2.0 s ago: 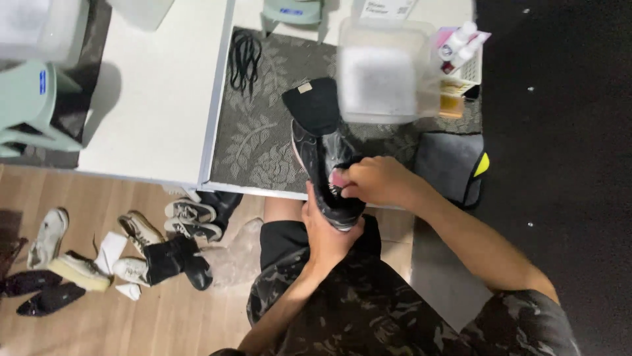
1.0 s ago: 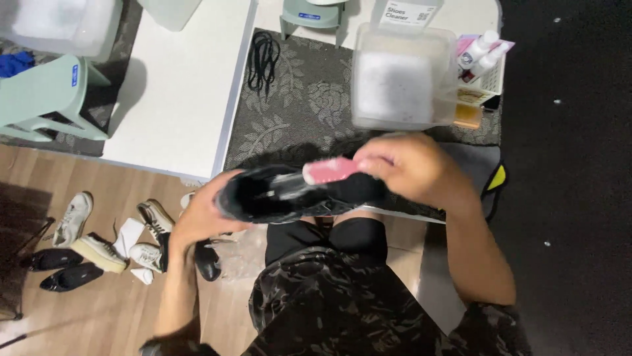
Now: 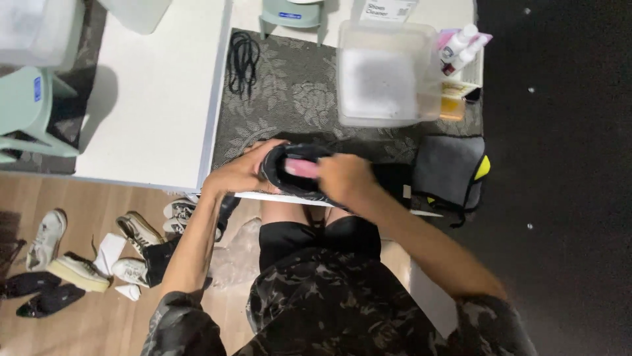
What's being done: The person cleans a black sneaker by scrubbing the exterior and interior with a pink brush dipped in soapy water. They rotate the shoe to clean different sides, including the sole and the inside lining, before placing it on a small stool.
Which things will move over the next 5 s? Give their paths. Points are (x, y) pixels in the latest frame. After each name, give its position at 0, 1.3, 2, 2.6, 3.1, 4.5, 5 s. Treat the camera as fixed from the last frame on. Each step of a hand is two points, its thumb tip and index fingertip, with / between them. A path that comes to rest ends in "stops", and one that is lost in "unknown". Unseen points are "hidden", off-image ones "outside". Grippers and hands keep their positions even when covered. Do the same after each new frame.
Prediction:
black sneaker with white sole: (326, 175) (329, 177) (336, 178) stops
pink scrubbing brush: (306, 169) (296, 170) (372, 106) (366, 85) (368, 94) (400, 64) (399, 74)
left hand: (287, 187)/(300, 141) (286, 189)/(297, 143) (288, 188)/(280, 140) (297, 192)/(277, 136) (303, 192)/(282, 136) stops
right hand: (327, 176)/(332, 181) (299, 171)/(315, 177) (370, 112)/(385, 115) (371, 85)/(384, 80) (356, 93)/(380, 95) (418, 79)/(412, 83) (424, 96)/(416, 88)

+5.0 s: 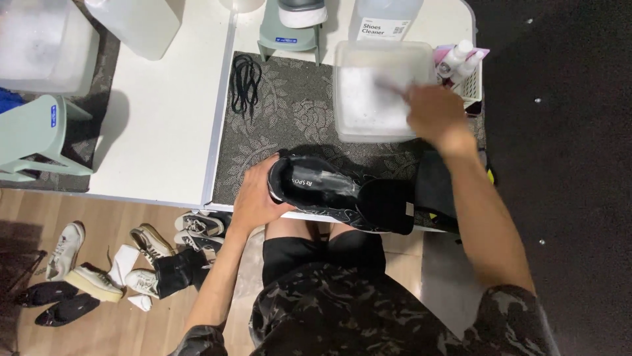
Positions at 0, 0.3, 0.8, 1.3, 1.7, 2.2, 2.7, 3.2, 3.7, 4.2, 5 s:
black sneaker with white sole: (338, 193) (337, 191) (330, 188) (330, 189) (328, 186) (328, 186) (328, 187) (331, 184) (330, 180) stops
pink scrubbing brush: (393, 89) (382, 101) (300, 177) (329, 176) (315, 172) (305, 186) (310, 188) (295, 187) (318, 174) (326, 181) (333, 178)
right hand: (419, 110)/(412, 101) (402, 117)/(394, 117) (307, 180)/(318, 186) (349, 184)/(358, 186) (325, 180)/(337, 185) (319, 193)/(310, 195) (324, 187)/(335, 191) (291, 185)/(316, 199) (325, 175)/(346, 181) (332, 190)/(345, 192) (333, 176)/(359, 190)

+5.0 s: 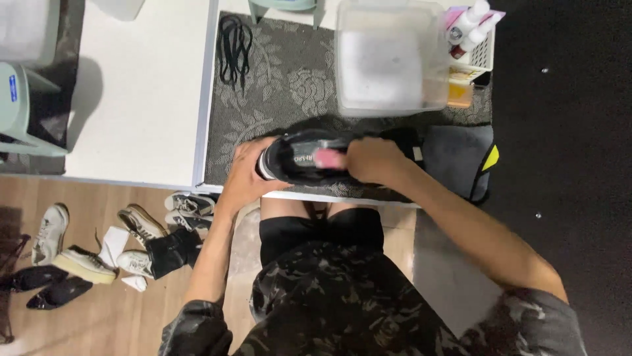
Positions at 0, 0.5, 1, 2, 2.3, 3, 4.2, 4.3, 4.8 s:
pink scrubbing brush: (332, 159) (321, 168) (306, 161) (315, 149) (328, 148) (324, 166) (327, 166) (336, 162) (304, 149)
right hand: (333, 157)/(359, 171) (338, 179)/(342, 177) (325, 170)/(324, 177) (339, 152)/(345, 162) (353, 149)/(356, 158) (326, 163)/(353, 169) (334, 166)/(353, 166) (335, 163)/(368, 170) (326, 151)/(320, 139)

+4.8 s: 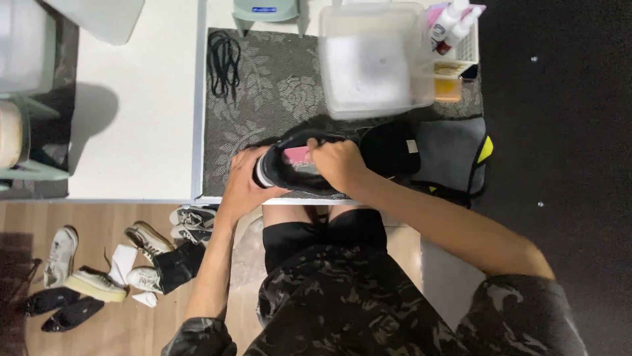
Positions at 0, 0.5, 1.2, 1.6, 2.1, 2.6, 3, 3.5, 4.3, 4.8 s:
black sneaker with white sole: (329, 161) (330, 165) (334, 165) (331, 165) (333, 163) (333, 165) (333, 167) (336, 167) (329, 174) (332, 177)
pink scrubbing brush: (299, 154) (288, 150) (301, 142) (320, 137) (328, 136) (318, 134) (322, 138) (316, 136) (284, 145) (278, 147)
left hand: (291, 193)/(272, 149) (287, 192)/(272, 148) (303, 187)/(285, 131) (304, 187)/(289, 139) (300, 189)/(293, 145) (299, 185)/(294, 142) (300, 188)/(297, 146) (299, 186)/(296, 143) (296, 187)/(295, 139) (302, 189)/(302, 140)
right hand: (321, 155)/(314, 144) (306, 134)/(307, 140) (289, 144)/(292, 137) (318, 131)/(326, 136) (324, 129)/(334, 136) (308, 125)/(320, 131) (315, 129)/(324, 131) (303, 130)/(316, 129) (276, 147)/(287, 145) (266, 148)/(272, 146)

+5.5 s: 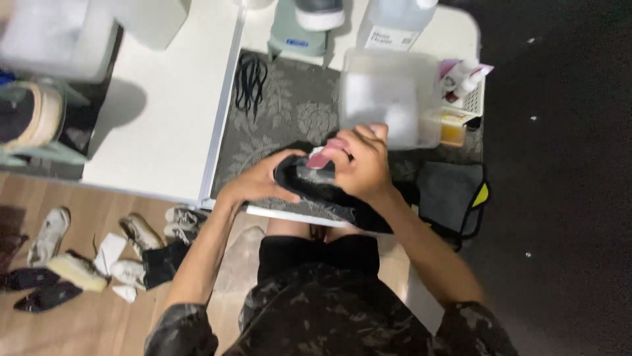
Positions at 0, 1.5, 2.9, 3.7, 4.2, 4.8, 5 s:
black sneaker with white sole: (336, 192) (345, 183) (343, 184) (355, 200) (340, 202) (348, 205) (358, 199)
pink scrubbing brush: (325, 154) (502, 224) (404, 204) (370, 213) (371, 192) (424, 185) (432, 190)
left hand: (299, 206)/(307, 160) (425, 201)/(440, 190) (332, 216)/(327, 209) (338, 199)/(335, 193) (316, 197)/(314, 194) (312, 199)/(305, 187) (357, 201)/(354, 185)
right hand: (317, 148)/(337, 156) (477, 251)/(486, 230) (413, 221)/(410, 217) (384, 227)/(383, 207) (379, 212)/(377, 189) (431, 200)/(427, 188) (440, 205)/(428, 194)

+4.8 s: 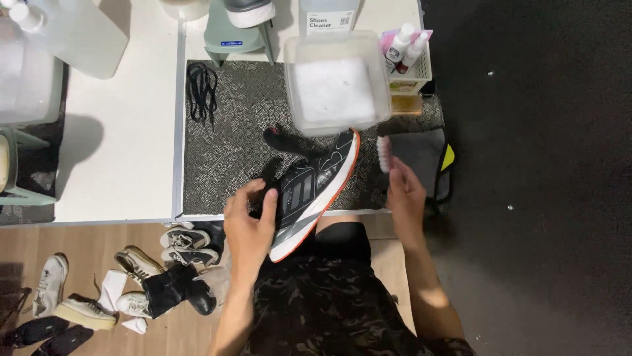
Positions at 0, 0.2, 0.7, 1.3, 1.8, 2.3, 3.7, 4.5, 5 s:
black sneaker with white sole: (308, 191) (315, 183) (296, 183) (195, 161) (242, 135) (243, 147) (248, 83) (251, 91) (251, 91)
pink scrubbing brush: (386, 158) (397, 162) (405, 159) (398, 158) (405, 162) (406, 171) (347, 82) (324, 86) (335, 80)
black sneaker with white sole: (249, 12) (249, 12) (249, 12) (249, 12) (249, 12) (249, 12) (249, 12) outside (280, 215)
left hand: (270, 192)/(263, 182) (314, 185)/(308, 170) (349, 178)/(330, 141) (246, 125)/(230, 93) (284, 133)/(267, 98) (270, 218)/(234, 187) (271, 111)/(223, 93) (244, 38)/(204, 5) (225, 261)/(206, 252)
right hand: (394, 171)/(391, 161) (406, 174)/(394, 167) (407, 174)/(403, 163) (401, 173)/(399, 162) (408, 179)/(406, 167) (407, 186)/(408, 178) (350, 94)/(355, 79) (346, 105)/(340, 105) (355, 86)/(353, 90)

